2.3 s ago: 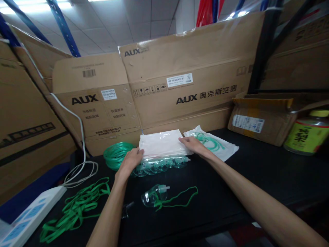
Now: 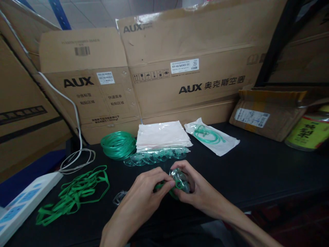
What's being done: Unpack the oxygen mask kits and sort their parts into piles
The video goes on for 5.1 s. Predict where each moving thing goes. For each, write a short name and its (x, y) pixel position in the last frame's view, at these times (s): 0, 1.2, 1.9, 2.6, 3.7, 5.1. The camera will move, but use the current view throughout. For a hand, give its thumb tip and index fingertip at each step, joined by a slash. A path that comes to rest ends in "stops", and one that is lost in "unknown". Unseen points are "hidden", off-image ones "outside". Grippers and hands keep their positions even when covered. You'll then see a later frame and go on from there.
clear oxygen mask: (180, 180) (185, 174) (185, 176) (194, 167) (190, 169) (179, 171)
green elastic strap: (169, 187) (174, 181) (173, 180) (164, 200) (92, 184) (92, 184)
left hand: (175, 182)/(175, 189) (174, 179)/(167, 195) (172, 182)/(173, 193) (154, 195)/(156, 209) (119, 168)/(122, 164) (172, 172)/(175, 172)
right hand: (175, 194)/(171, 172) (182, 180)/(183, 167) (182, 182)/(179, 168) (185, 169)/(189, 157) (181, 173)/(182, 158) (176, 176)/(174, 162)

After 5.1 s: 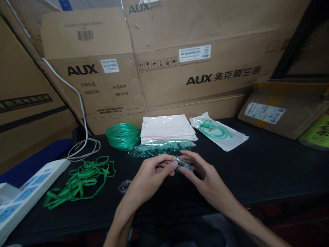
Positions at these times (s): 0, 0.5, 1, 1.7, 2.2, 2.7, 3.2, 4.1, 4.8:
metal nose clip: (175, 160) (175, 163) (176, 165) (177, 168) (178, 165) (177, 167) (177, 161) (176, 164) (179, 166)
left hand: (178, 164)/(181, 164) (174, 159)/(178, 167) (179, 164)/(182, 166) (180, 168)/(181, 170) (184, 170)/(181, 159) (180, 167)/(179, 162) (178, 163)/(175, 157) (176, 165)/(172, 160) (178, 163)/(174, 160)
right hand: (181, 168)/(179, 154) (181, 170)/(175, 158) (180, 168)/(176, 156) (179, 169)/(176, 163) (180, 166)/(175, 164) (178, 170)/(174, 164) (180, 167)/(174, 158) (180, 168)/(174, 162) (180, 166)/(177, 167)

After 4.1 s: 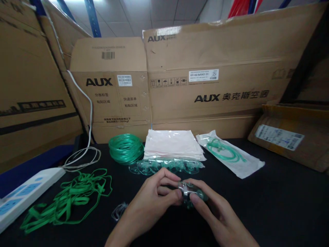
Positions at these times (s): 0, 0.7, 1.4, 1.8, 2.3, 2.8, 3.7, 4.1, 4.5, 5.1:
clear oxygen mask: (191, 192) (195, 197) (197, 197) (198, 201) (196, 203) (191, 198) (187, 199) (186, 201) stops
metal nose clip: (185, 189) (188, 193) (191, 188) (193, 192) (190, 196) (181, 192) (162, 177) (134, 209) (122, 211) (122, 211)
left hand: (185, 192)/(180, 183) (186, 188)/(182, 183) (193, 192)/(194, 204) (195, 196)/(193, 202) (194, 207)/(198, 191) (185, 202)/(187, 185) (165, 187)/(168, 176) (136, 213)/(138, 209) (130, 223)/(137, 196) (133, 213)/(137, 201)
right hand: (190, 195)/(181, 185) (188, 193)/(184, 192) (193, 192)/(185, 185) (191, 192)/(183, 187) (189, 191)/(181, 189) (188, 197)/(185, 190) (184, 197)/(181, 194) (184, 200)/(181, 194) (183, 201)/(180, 196) (182, 203)/(179, 197)

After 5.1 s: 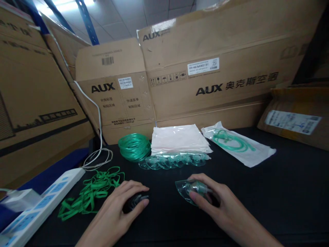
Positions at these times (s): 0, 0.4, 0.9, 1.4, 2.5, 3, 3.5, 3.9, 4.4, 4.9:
clear oxygen mask: (191, 190) (192, 189) (214, 149) (202, 156) (199, 154) (196, 157) stops
white plastic pouch: (239, 145) (239, 145) (239, 145) (239, 145) (239, 145) (239, 145) (240, 145) (257, 149) (234, 150) (198, 144)
coiled green tubing: (234, 143) (234, 143) (234, 143) (234, 143) (234, 143) (234, 143) (233, 142) (246, 145) (222, 144) (194, 137)
oxygen mask with green strap: (222, 136) (222, 136) (222, 136) (222, 136) (222, 136) (222, 136) (225, 136) (236, 135) (209, 130) (185, 125)
left hand: (147, 202)/(149, 193) (146, 192)/(145, 192) (191, 154)/(193, 151) (194, 156)/(194, 154) (191, 154)/(194, 151) (193, 153)/(195, 149) (190, 149)/(194, 149) (235, 156)/(223, 148) (199, 129)/(204, 137) (175, 126)/(182, 130)
right hand: (190, 191)/(187, 187) (190, 191)/(187, 189) (213, 154)/(209, 146) (207, 158)/(201, 150) (207, 153)/(202, 145) unknown

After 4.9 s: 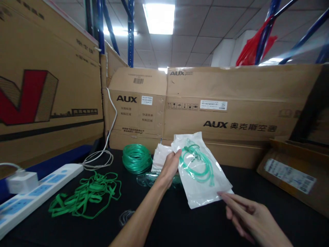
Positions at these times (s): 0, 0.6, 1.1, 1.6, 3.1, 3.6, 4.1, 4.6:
white plastic pouch: (200, 172) (206, 172) (197, 163) (184, 162) (182, 161) (186, 162) (181, 162) (181, 162)
coiled green tubing: (198, 165) (201, 168) (219, 183) hidden (274, 200) (260, 221) outside outside
oxygen mask with green strap: (192, 151) (196, 154) (206, 168) hidden (251, 179) (228, 199) (196, 226) (185, 220)
left hand: (183, 149)/(187, 154) (195, 157)/(196, 159) (173, 147)/(176, 152) (166, 152)/(165, 141) (192, 163)/(188, 157) (190, 153)/(185, 152) (184, 196)/(187, 198) (190, 219)/(187, 209)
right hand: (221, 193)/(223, 210) (211, 177)/(211, 179) (231, 177)/(232, 184) unknown

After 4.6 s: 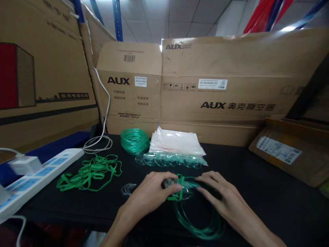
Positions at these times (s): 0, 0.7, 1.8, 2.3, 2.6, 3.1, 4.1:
coiled green tubing: (199, 208) (196, 210) (198, 206) (199, 207) (204, 208) (210, 207) (208, 208)
oxygen mask with green strap: (178, 188) (178, 188) (165, 186) (165, 187) (162, 187) (157, 185) (157, 185)
left hand: (182, 187)/(180, 180) (185, 186)/(185, 187) (171, 172)/(172, 176) (170, 174)/(169, 176) (166, 172)/(163, 176) (185, 174)/(181, 170) (198, 182)/(198, 181)
right hand: (200, 187)/(194, 181) (192, 189)/(187, 190) (195, 184)/(190, 180) (198, 186)/(193, 179) (203, 187)/(195, 178) (208, 183)/(204, 180) (218, 186)/(217, 191)

